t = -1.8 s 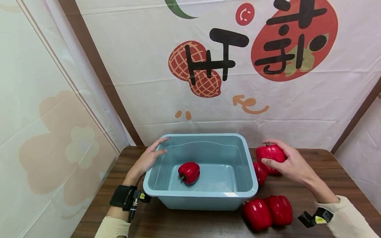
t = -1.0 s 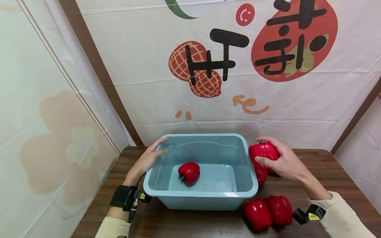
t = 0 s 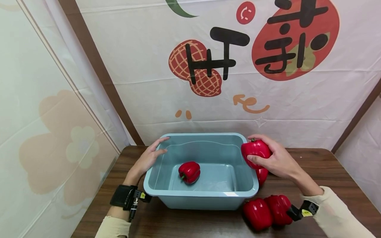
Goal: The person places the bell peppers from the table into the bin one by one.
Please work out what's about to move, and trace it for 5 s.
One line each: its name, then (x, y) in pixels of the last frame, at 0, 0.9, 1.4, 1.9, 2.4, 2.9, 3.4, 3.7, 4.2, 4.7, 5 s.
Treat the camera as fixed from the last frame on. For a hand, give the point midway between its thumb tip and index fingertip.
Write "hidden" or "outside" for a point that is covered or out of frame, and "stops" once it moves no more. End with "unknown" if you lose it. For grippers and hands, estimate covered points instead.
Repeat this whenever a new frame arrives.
red bell pepper: (256, 153) (249, 154) (244, 155) (240, 157) (237, 158) (234, 160) (232, 161) (231, 162) (229, 163) stops
right hand: (241, 149) (235, 150) (230, 151) (226, 152) (223, 155) (220, 157) (217, 159) (216, 159) (213, 160) (212, 162) (212, 163)

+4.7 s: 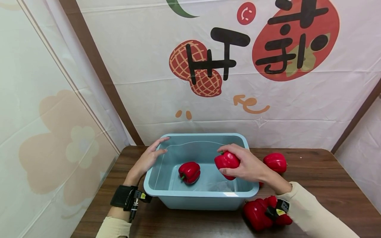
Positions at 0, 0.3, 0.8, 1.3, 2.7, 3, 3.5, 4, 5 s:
red bell pepper: (227, 165) (227, 165) (227, 165) (227, 168) (226, 174) (226, 175) (227, 176) (218, 185) (218, 185)
right hand: (212, 162) (212, 163) (212, 164) (211, 166) (209, 173) (209, 173) (209, 174) (209, 173) (209, 167)

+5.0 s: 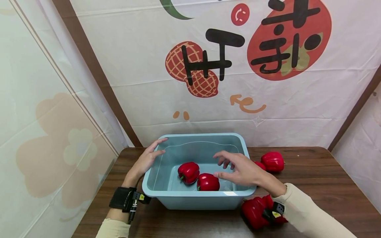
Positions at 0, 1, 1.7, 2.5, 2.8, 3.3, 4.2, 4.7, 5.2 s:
right hand: (207, 166) (213, 161) (236, 159) (259, 172) (265, 178) (267, 187) (264, 198) stops

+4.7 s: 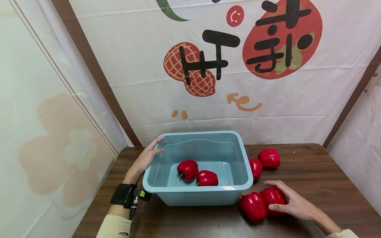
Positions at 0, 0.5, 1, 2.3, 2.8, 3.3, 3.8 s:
red bell pepper: (274, 201) (274, 201) (274, 201) (273, 200) (273, 200) (276, 195) (277, 191)
right hand: (259, 193) (259, 192) (258, 193) (258, 194) (258, 193) (261, 188) (262, 184)

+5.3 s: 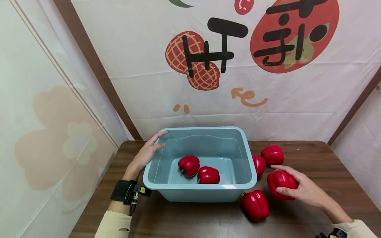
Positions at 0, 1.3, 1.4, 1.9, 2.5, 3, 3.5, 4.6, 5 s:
red bell pepper: (283, 184) (283, 181) (283, 180) (285, 177) (284, 175) (283, 170) (280, 167) (273, 160) (270, 159)
right hand: (267, 178) (268, 174) (268, 174) (269, 170) (268, 168) (266, 163) (263, 160) (257, 154) (253, 152)

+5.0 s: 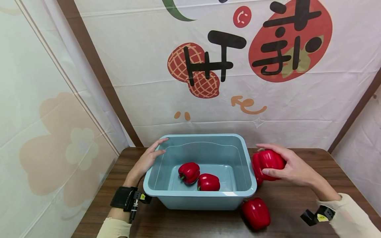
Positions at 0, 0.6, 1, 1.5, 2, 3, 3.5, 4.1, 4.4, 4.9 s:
red bell pepper: (269, 165) (259, 163) (255, 162) (249, 162) (245, 162) (236, 165) (233, 167) (230, 169) stops
right hand: (252, 158) (244, 157) (239, 156) (234, 158) (229, 158) (221, 160) (217, 163) (214, 165) stops

